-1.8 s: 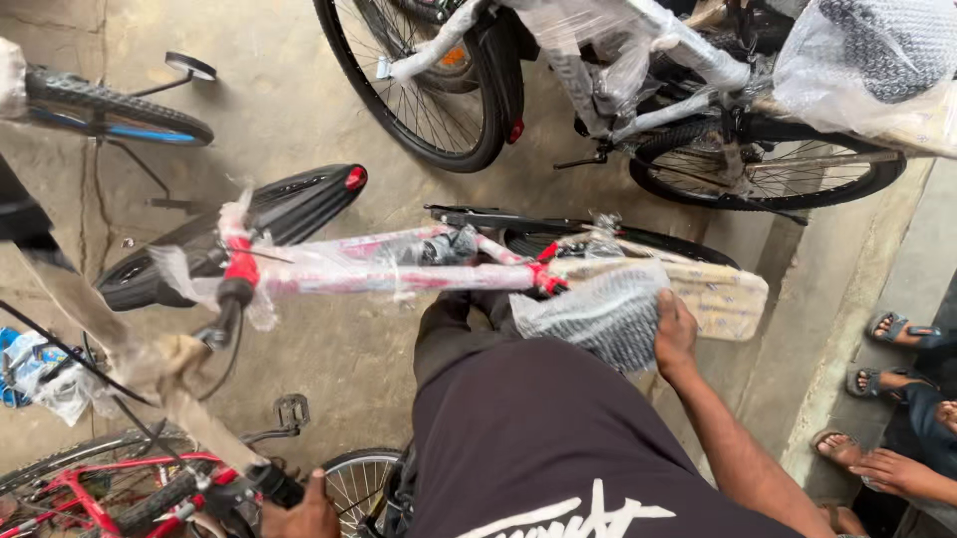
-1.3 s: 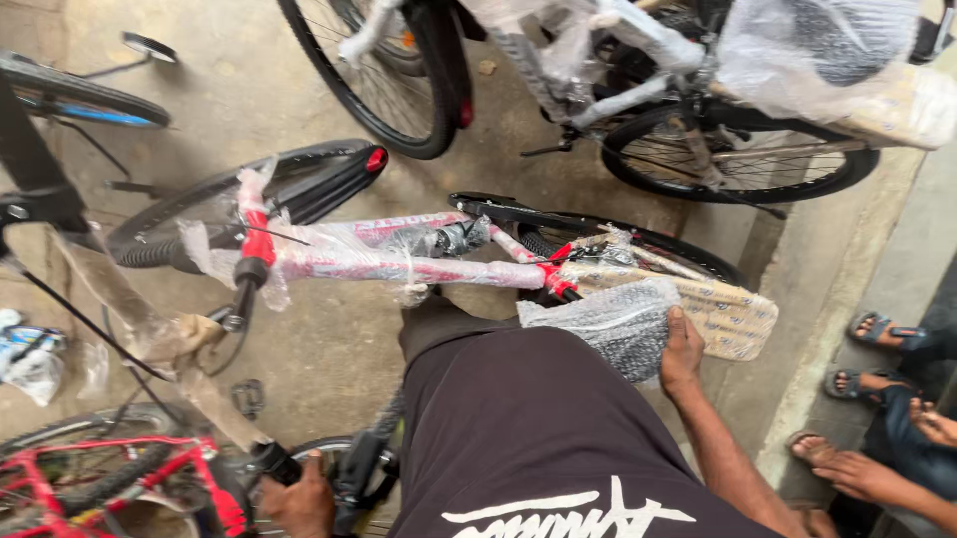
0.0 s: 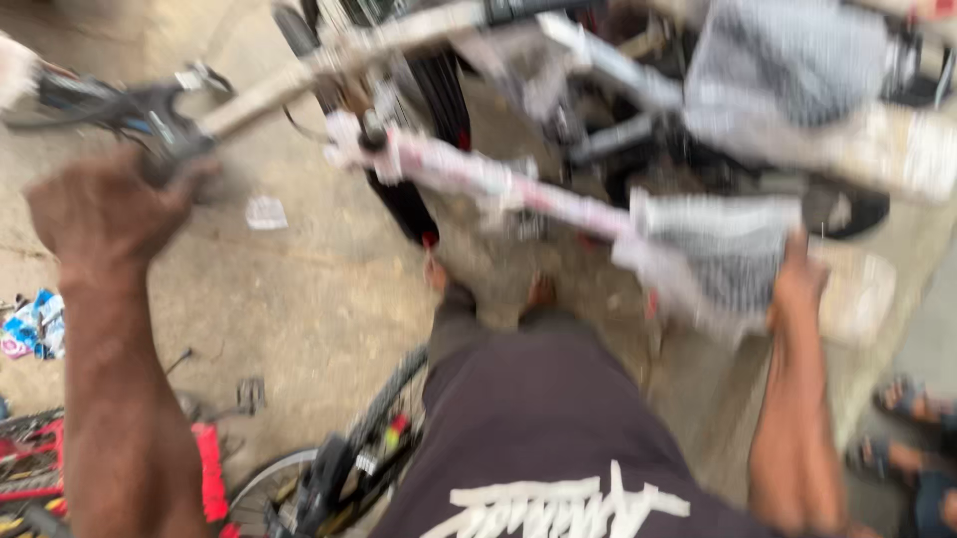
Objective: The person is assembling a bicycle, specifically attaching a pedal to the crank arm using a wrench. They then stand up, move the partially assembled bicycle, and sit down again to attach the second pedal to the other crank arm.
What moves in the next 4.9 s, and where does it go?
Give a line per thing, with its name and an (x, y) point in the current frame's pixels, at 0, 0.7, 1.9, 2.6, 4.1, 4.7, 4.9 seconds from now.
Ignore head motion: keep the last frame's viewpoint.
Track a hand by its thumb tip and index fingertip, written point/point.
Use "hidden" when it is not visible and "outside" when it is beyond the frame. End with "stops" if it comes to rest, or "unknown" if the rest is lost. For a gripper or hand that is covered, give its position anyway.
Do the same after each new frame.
pink bicycle wrapped in plastic: (508, 191) (539, 139) (518, 170) stops
red and black Vortex bicycle: (135, 471) (135, 471) (135, 471) (175, 456) (230, 421) (248, 414) (240, 409)
black pedal on crank arm: (250, 395) (250, 395) (250, 395) (250, 395) (232, 389) (220, 393) (210, 386)
left hand: (216, 175)/(141, 184) outside/(278, 18) (330, 361)/(322, 369) (166, 463)/(158, 488) (218, 413)/(210, 405) (276, 406)/(268, 388) (277, 380)/(270, 360)
right hand: (788, 226)/(773, 244) (694, 163)/(713, 152) (376, 239)/(371, 231) (205, 271)/(217, 265) outside outside outside

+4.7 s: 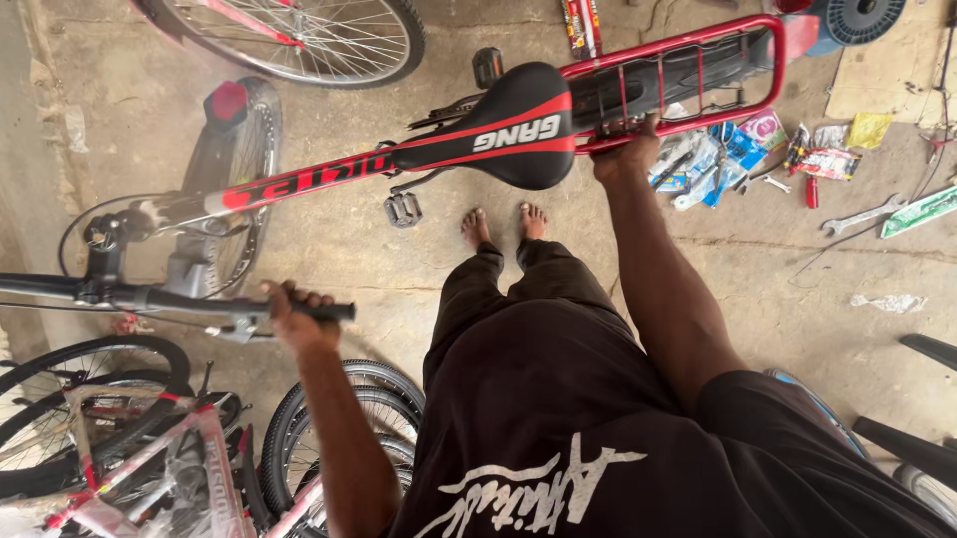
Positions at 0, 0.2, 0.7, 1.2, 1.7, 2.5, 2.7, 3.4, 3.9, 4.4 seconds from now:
red and black Vortex bicycle: (396, 161) (405, 175) (468, 186) (476, 181) (458, 202) (445, 212) (442, 214) (428, 238) stops
black pedal on crank arm: (402, 209) (409, 218) (442, 234) (436, 224) (429, 225) (425, 227) (426, 226) (422, 233) stops
left hand: (264, 284)/(289, 289) (255, 326)/(276, 335) (281, 331)/(299, 339) (218, 249)/(261, 216) (204, 217)/(253, 185) (213, 217)/(260, 187) (224, 204)/(261, 183) (276, 202)/(277, 200) (279, 212)/(276, 207) (278, 216)/(273, 210)
right hand: (668, 98)/(635, 108) (678, 122)/(649, 128) (711, 164)/(691, 151) (608, 284)/(595, 286) (624, 309)/(615, 311) (590, 316)/(581, 315) (583, 317)/(575, 316) (580, 313)/(572, 312) (583, 308)/(579, 302) (575, 310)/(571, 300)

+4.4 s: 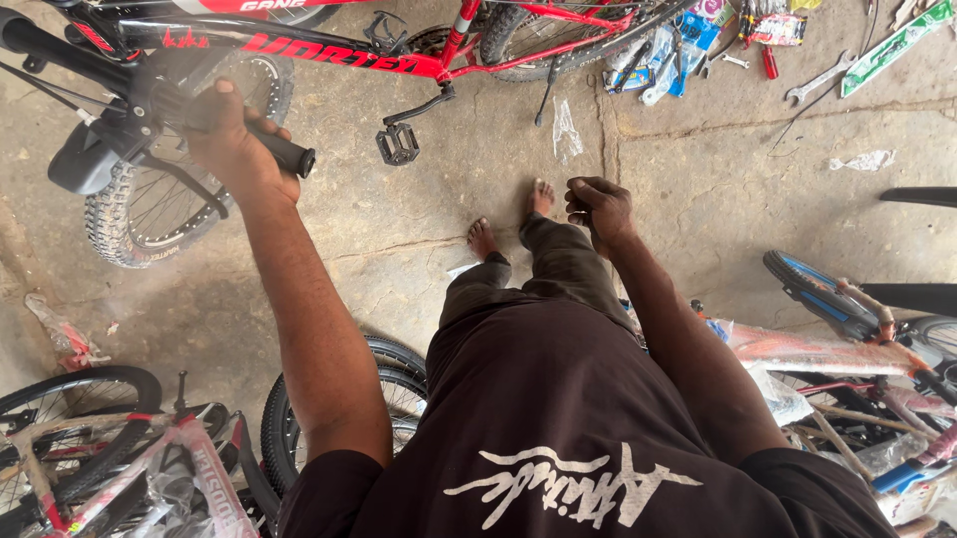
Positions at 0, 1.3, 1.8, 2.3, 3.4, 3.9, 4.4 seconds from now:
red and black Vortex bicycle: (411, 42) (418, 41) (404, 67) (453, 99) (773, 30) outside outside
black pedal on crank arm: (396, 143) (416, 128) (407, 119) hidden hidden hidden hidden
left hand: (225, 81)/(217, 90) (254, 225)/(240, 231) (281, 267)/(274, 268) (290, 332)/(287, 332) (485, 231)/(474, 234) (571, 174)/(564, 175) (786, 170)/(784, 166)
right hand: (578, 181)/(570, 177) outside/(629, 9) outside/(645, 3) (685, 49)/(679, 63) outside outside outside

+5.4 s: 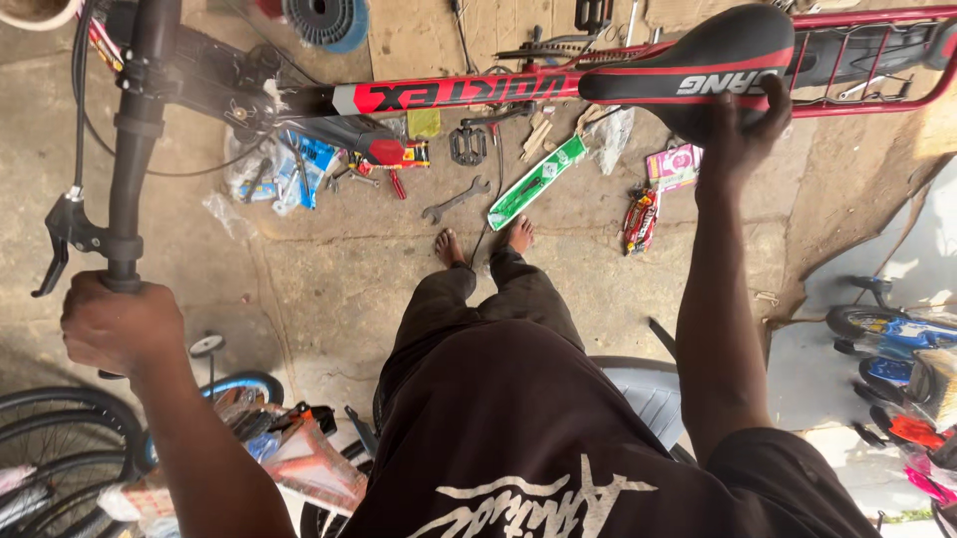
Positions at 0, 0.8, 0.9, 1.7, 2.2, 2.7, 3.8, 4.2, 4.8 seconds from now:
red and black Vortex bicycle: (561, 87) (575, 81) (573, 86) (518, 54) (419, 24) (325, 42) (363, 101) stops
black pedal on crank arm: (468, 145) (478, 147) (478, 148) (457, 141) (391, 134) (330, 141) (340, 158) (351, 152) (351, 152)
left hand: (126, 297)/(123, 293) (192, 254)/(168, 267) (204, 259)/(174, 272) (213, 245)/(174, 225) (53, 193)/(1, 176) (10, 262)/outside (26, 336)/outside (334, 334)/(312, 353) (357, 374)/(348, 381)
right hand: (744, 92)/(772, 72) (754, 61)/(802, 37) (752, 64)/(801, 39) outside outside (503, 19)/outside (590, 114)/(594, 107) (466, 305)/(461, 297) (490, 344)/(488, 337)

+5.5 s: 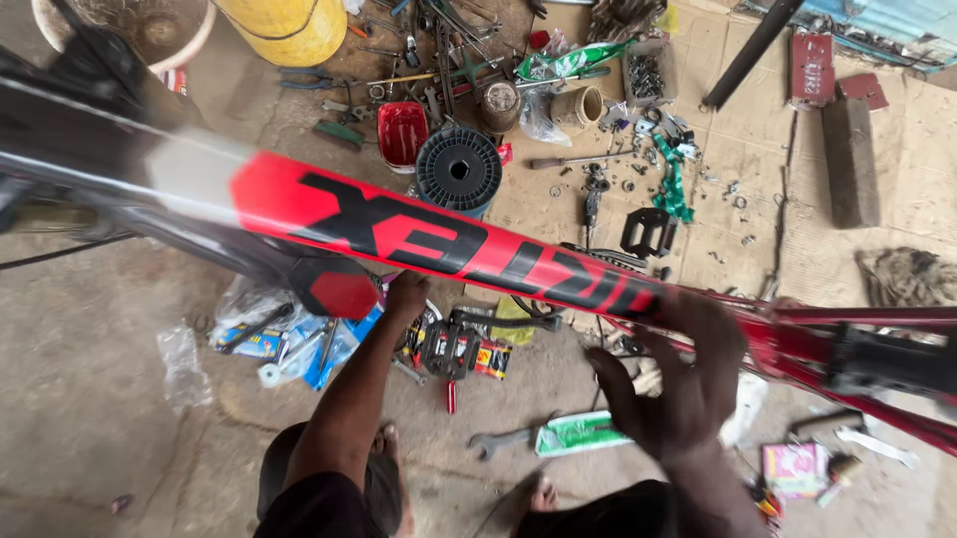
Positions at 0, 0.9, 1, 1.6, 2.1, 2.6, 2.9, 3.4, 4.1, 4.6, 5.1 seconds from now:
red and black Vortex bicycle: (598, 284) (542, 304) (548, 310) (574, 326) (595, 339) (560, 290) stops
blue and black plastic spool: (458, 172) (459, 251) (464, 271) (472, 518) (486, 510) stops
black pedal on crank arm: (450, 348) (450, 348) (450, 348) (450, 348) (442, 338) (603, 444) (594, 425) (530, 387) (630, 401) (605, 378) (579, 367)
left hand: (441, 262)/(432, 257) (436, 228)/(431, 213) (420, 258)/(420, 240) (463, 487)/(461, 484) (456, 295)/(454, 290) (537, 311)/(534, 264) (516, 292)/(516, 278) (527, 303)/(531, 281) (532, 289)/(528, 276) (550, 298)/(545, 294) (538, 298)/(535, 294)
right hand: (602, 359)/(651, 346) (633, 302)/(693, 267) (627, 292)/(686, 265) unknown

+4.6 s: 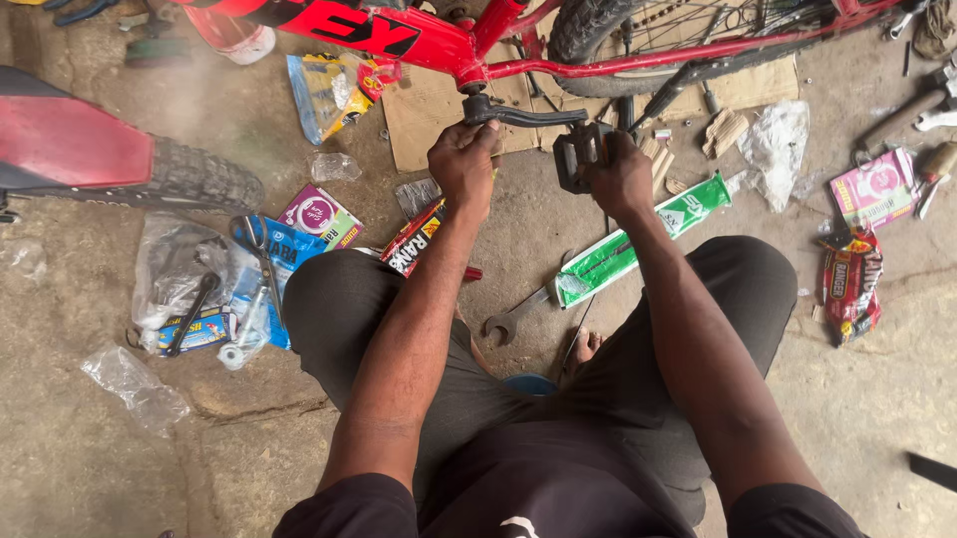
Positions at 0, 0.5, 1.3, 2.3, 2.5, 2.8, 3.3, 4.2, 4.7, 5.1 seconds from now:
black pedal on crank arm: (586, 158) (553, 169) (377, 191) (364, 198) stops
left hand: (494, 117)/(488, 119) (480, 126)/(475, 123) (460, 133)/(439, 135) (457, 129)/(436, 134) (458, 130)/(438, 137) (462, 129)/(441, 136) stops
right hand: (579, 166)/(598, 143) (553, 179)/(575, 169) (495, 150)/(494, 122) (465, 200)/(458, 197) (497, 158)/(487, 133) (510, 153)/(493, 116) (515, 152)/(497, 115) (495, 173)/(493, 172) (479, 114)/(502, 103) (485, 120)/(495, 126)

